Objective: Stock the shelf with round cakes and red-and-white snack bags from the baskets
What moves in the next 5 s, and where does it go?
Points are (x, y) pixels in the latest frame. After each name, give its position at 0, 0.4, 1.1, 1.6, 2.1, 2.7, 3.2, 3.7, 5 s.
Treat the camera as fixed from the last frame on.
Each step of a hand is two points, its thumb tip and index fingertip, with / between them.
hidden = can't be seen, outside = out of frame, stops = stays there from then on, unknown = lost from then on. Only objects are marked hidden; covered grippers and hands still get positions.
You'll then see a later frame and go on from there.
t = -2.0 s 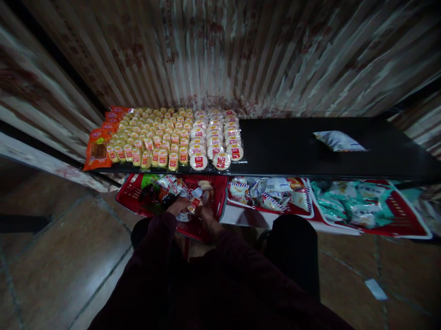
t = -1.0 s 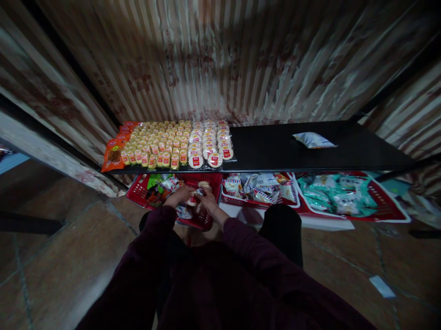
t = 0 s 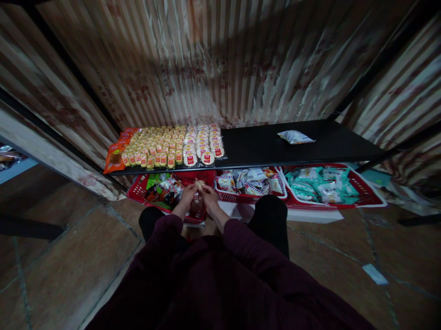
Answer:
round white cake with red label: (199, 186) (197, 187) (208, 180) (218, 166) (222, 157) (223, 157) hidden hidden (219, 155)
left hand: (196, 187)/(198, 187) (194, 189)/(193, 189) (204, 183)/(204, 178) (215, 170)/(211, 160) (217, 161)/(215, 154) (218, 161)/(217, 153) (214, 162)/(215, 154) (214, 165)/(213, 155) (206, 163)/(205, 154)
right hand: (199, 189)/(201, 187) (198, 195)/(195, 191) (212, 182)/(211, 178) (220, 170)/(225, 162) (226, 161)/(230, 154) (226, 161)/(231, 155) unknown

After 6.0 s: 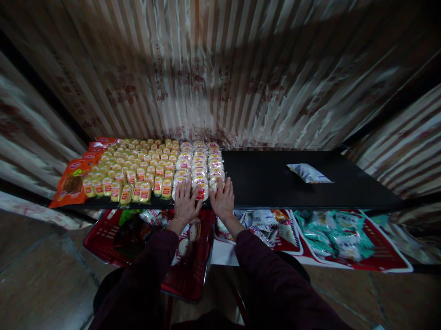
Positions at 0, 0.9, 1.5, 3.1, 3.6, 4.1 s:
right hand: (212, 190)/(220, 178) (209, 189)/(218, 179) (213, 192)/(221, 181) (202, 245)/(199, 226) (207, 243)/(204, 226) (232, 250)/(225, 239)

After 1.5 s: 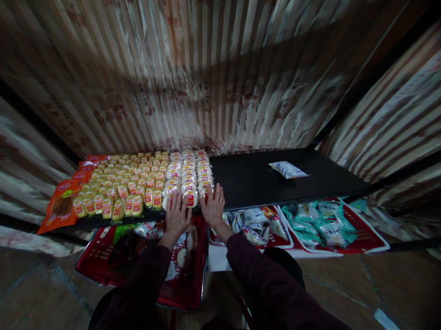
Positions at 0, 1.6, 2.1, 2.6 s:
right hand: (203, 197)/(210, 186) (197, 252)/(193, 233) (203, 249)/(198, 232) (227, 252)/(220, 242)

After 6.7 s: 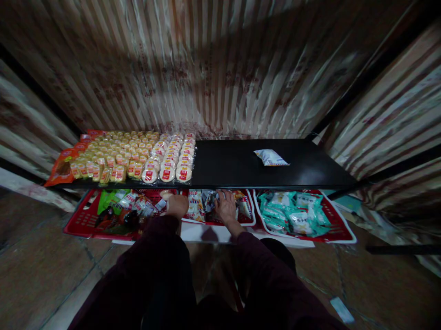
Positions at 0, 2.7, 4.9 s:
left hand: (185, 204)/(184, 203) (200, 206)/(197, 201) unknown
right hand: (216, 199)/(217, 190) (226, 209)/(224, 202) (228, 207)/(223, 203)

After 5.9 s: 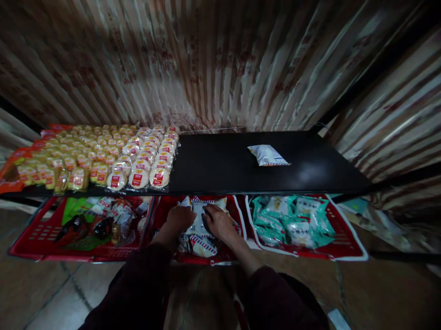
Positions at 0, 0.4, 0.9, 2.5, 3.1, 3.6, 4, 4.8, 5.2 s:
red-and-white snack bag: hidden hidden hidden (206, 215) (203, 222) (195, 222) (202, 218) (199, 204) (198, 195)
right hand: (205, 214)/(202, 208) (212, 217)/(209, 207) (204, 216)/(203, 206) (203, 217)/(206, 199) (210, 220)/(203, 213) (201, 217)/(199, 215) (206, 209)/(205, 208) (207, 206)/(205, 200) (205, 208)/(204, 198)

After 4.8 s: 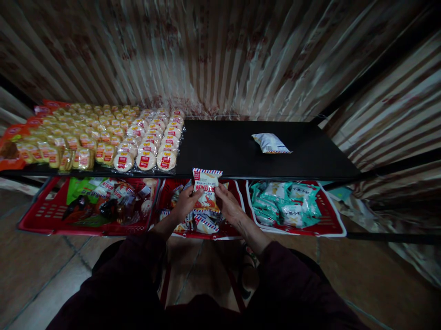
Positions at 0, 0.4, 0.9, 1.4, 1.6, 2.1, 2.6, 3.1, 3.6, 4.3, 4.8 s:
red-and-white snack bag: (206, 187) (205, 178) (210, 174) (213, 165) (208, 168) (197, 169) (210, 163) (205, 147) (203, 141) stops
left hand: (206, 190)/(205, 189) (202, 180)/(202, 181) (198, 179)/(195, 172) (212, 178)/(206, 166) (203, 174)/(206, 169) (189, 170)/(197, 168) (201, 173)/(201, 163) (200, 160)/(200, 151) (199, 153)/(197, 146) (196, 152)/(194, 147) (197, 150)/(196, 142)
right hand: (215, 188)/(211, 183) (213, 190)/(211, 182) (219, 182)/(218, 176) (224, 178)/(220, 167) (217, 187)/(215, 170) (205, 193)/(206, 172) (207, 178)/(212, 164) (213, 157)/(213, 152) (208, 147)/(209, 146) (207, 147)/(207, 147) (207, 146)/(210, 143)

